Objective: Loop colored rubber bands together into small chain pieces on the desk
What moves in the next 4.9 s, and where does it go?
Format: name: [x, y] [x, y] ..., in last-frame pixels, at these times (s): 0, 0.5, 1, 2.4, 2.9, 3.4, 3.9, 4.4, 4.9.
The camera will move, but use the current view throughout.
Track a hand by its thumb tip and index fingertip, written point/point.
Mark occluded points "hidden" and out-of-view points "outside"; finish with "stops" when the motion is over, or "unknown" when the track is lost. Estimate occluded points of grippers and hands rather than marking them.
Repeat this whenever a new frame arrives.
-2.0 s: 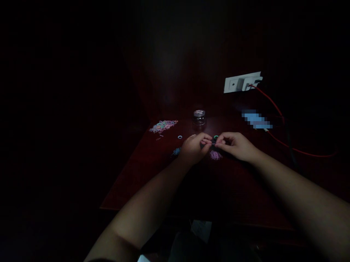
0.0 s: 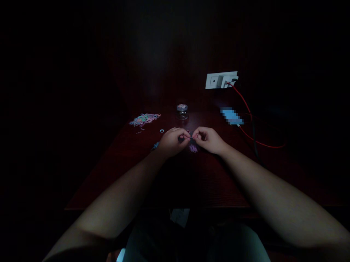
left hand: [188, 139]/[189, 138] [189, 140]/[189, 138] [189, 140]/[189, 137] [188, 141]/[189, 140] [193, 146]/[188, 146] [190, 143]/[192, 139] [190, 140]/[190, 140] [189, 142]/[190, 143] [190, 145]/[190, 146]

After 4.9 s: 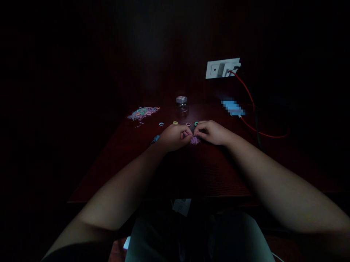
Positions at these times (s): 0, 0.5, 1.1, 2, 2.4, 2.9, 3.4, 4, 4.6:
pinkish-purple rubber band: [141, 123] [141, 123] [141, 123] [141, 123] [138, 122] [189, 122] [192, 125] stops
left hand: [191, 137]/[191, 138] [189, 136]/[190, 137] [189, 136]/[190, 136] [138, 126]/[135, 125] [138, 126]/[138, 128] [185, 123]/[185, 124] [192, 128]/[190, 128] stops
right hand: [196, 134]/[195, 137] [197, 133]/[192, 134] [194, 139]/[194, 138] [194, 132]/[194, 135] [195, 130]/[195, 134] [195, 127]/[192, 122] [193, 128]/[190, 127] stops

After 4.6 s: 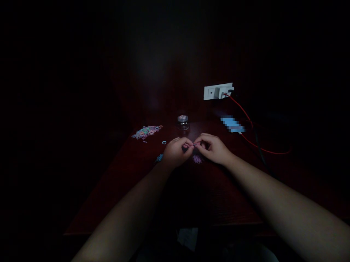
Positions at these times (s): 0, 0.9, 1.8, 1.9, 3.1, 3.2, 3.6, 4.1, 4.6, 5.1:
pinkish-purple rubber band: [194, 145] [193, 145] [194, 145] [194, 145] [194, 145] [194, 144] [194, 145] [194, 145] [195, 154] [196, 151]
left hand: [192, 147]/[193, 146] [190, 146]/[191, 145] [192, 147]/[191, 146] [192, 147]/[190, 146] [190, 146]/[189, 146] [190, 146]/[189, 146] [191, 147]/[189, 146] [191, 147]/[190, 147] [191, 154]/[192, 154] [192, 151]/[192, 152]
right hand: [197, 146]/[195, 146] [197, 147]/[197, 148] [196, 147]/[198, 148] [196, 147]/[198, 148] [197, 147]/[197, 147] [198, 146]/[197, 147] [198, 148]/[197, 146] [198, 146]/[197, 147] [200, 157]/[199, 158] [200, 150]/[200, 152]

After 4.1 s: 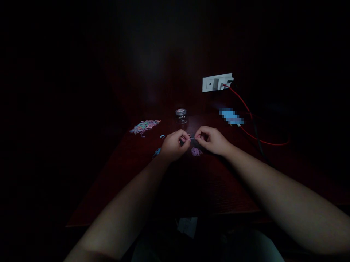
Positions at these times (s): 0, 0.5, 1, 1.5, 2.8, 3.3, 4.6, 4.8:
pinkish-purple rubber band: [192, 138] [194, 147] [194, 144] [193, 142] [194, 141] [193, 141] [194, 147] [195, 150]
left hand: [189, 140]/[189, 140] [190, 147]/[191, 147] [191, 145]/[191, 146] [192, 143]/[192, 144] [192, 144]/[192, 142] [189, 142]/[189, 143] [192, 150]/[192, 149] [191, 151]/[193, 150]
right hand: [196, 139]/[196, 140] [199, 150]/[198, 151] [199, 144]/[199, 145] [196, 144]/[194, 144] [196, 141]/[196, 142] [198, 140]/[198, 141] [198, 148]/[200, 148] [199, 150]/[200, 151]

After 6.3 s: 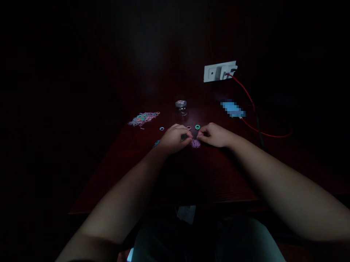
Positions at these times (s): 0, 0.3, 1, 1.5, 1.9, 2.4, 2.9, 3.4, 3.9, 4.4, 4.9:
light blue rubber band: hidden hidden hidden hidden [142, 120] [191, 138] stops
left hand: [192, 139]/[193, 138] [149, 121]/[151, 120] [143, 128]/[142, 129] [142, 126]/[141, 128] [143, 120]/[144, 122] [187, 140]/[188, 139] stops
right hand: [198, 138]/[200, 141] [198, 135]/[200, 139] [199, 134]/[199, 137] [199, 134]/[201, 138] [199, 133]/[200, 137] [193, 137]/[194, 138] [192, 137]/[193, 140] [192, 135]/[194, 139] [192, 138]/[191, 139] [190, 146]/[189, 138] [191, 141]/[192, 139]

